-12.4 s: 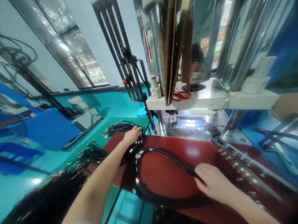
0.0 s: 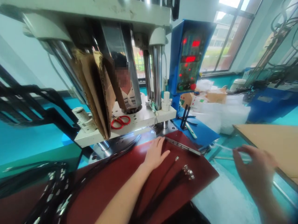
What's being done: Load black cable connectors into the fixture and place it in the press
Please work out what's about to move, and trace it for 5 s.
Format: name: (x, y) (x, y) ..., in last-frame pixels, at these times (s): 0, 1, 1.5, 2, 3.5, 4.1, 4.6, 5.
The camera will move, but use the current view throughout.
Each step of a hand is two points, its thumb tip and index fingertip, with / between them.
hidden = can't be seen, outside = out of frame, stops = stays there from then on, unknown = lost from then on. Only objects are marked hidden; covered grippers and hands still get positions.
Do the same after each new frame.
black cable bundle: (170, 187) (163, 197) (155, 200) (156, 203) (155, 206) (155, 204) (154, 207) (154, 210)
metal fixture bar: (183, 146) (183, 146) (178, 145) (175, 155) (169, 156) (169, 154) (169, 154) (168, 156)
left hand: (170, 152)/(165, 141) (183, 170)/(183, 175) (172, 162)/(170, 164) (176, 167)/(173, 172) (175, 167)/(174, 171) (173, 162)/(168, 168) (170, 163)/(169, 165) (170, 164)/(169, 166)
right hand: (235, 150)/(238, 150) (176, 160)/(165, 151) (191, 153)/(187, 150) (179, 154)/(177, 162) (175, 160)/(169, 155) (176, 159)/(171, 151) (176, 160)/(170, 152) (175, 161)/(169, 153)

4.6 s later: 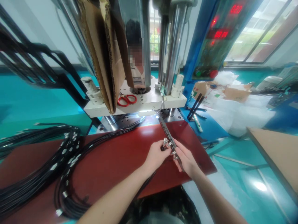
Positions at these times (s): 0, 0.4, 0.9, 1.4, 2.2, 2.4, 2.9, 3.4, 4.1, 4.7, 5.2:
black cable bundle: (148, 181) (147, 183) (148, 178) (149, 179) (146, 179) (146, 179) (146, 180) (145, 178) (143, 180) (139, 179) (140, 179)
metal fixture bar: (170, 141) (169, 142) (170, 141) (170, 141) (170, 141) (169, 142) (168, 141) (168, 141) (164, 144) stops
left hand: (170, 149)/(169, 150) (169, 149)/(168, 151) (167, 142)/(166, 147) (171, 151)/(167, 153) (166, 143)/(162, 148) (169, 145)/(166, 149) (168, 144)/(166, 148) (162, 140)/(160, 145) (163, 145)/(159, 148) (150, 137)/(150, 141) (158, 141)/(153, 146)
right hand: (176, 147)/(172, 139) (175, 148)/(170, 140) (176, 148)/(172, 139) (176, 149)/(172, 140) (174, 148)/(171, 140) (174, 148)/(171, 140) (174, 148)/(170, 140) (173, 148)/(170, 140) (171, 150)/(167, 143) stops

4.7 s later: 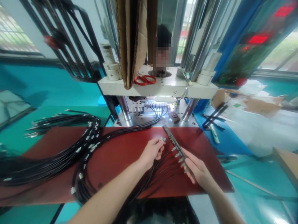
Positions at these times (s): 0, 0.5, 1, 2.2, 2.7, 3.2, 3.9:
black cable bundle: (150, 180) (151, 180) (149, 180) (152, 181) (163, 180) (151, 182) (153, 177)
left hand: (164, 140)/(163, 144) (172, 145)/(166, 149) (166, 141)/(162, 144) (169, 151)/(167, 153) (158, 161)/(165, 150) (160, 157)/(164, 154) (169, 143)/(164, 151)

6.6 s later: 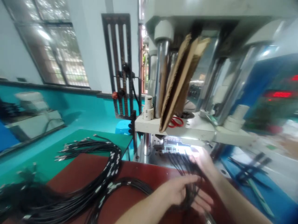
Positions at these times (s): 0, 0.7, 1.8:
black cable bundle: (130, 182) (149, 213) (143, 208)
metal fixture bar: (179, 152) (236, 196) (256, 223)
white plastic molding runner: hidden (214, 182) outside
left hand: (197, 176)/(206, 187) outside outside
right hand: (193, 143)/(189, 145) (267, 207)/(263, 206) outside

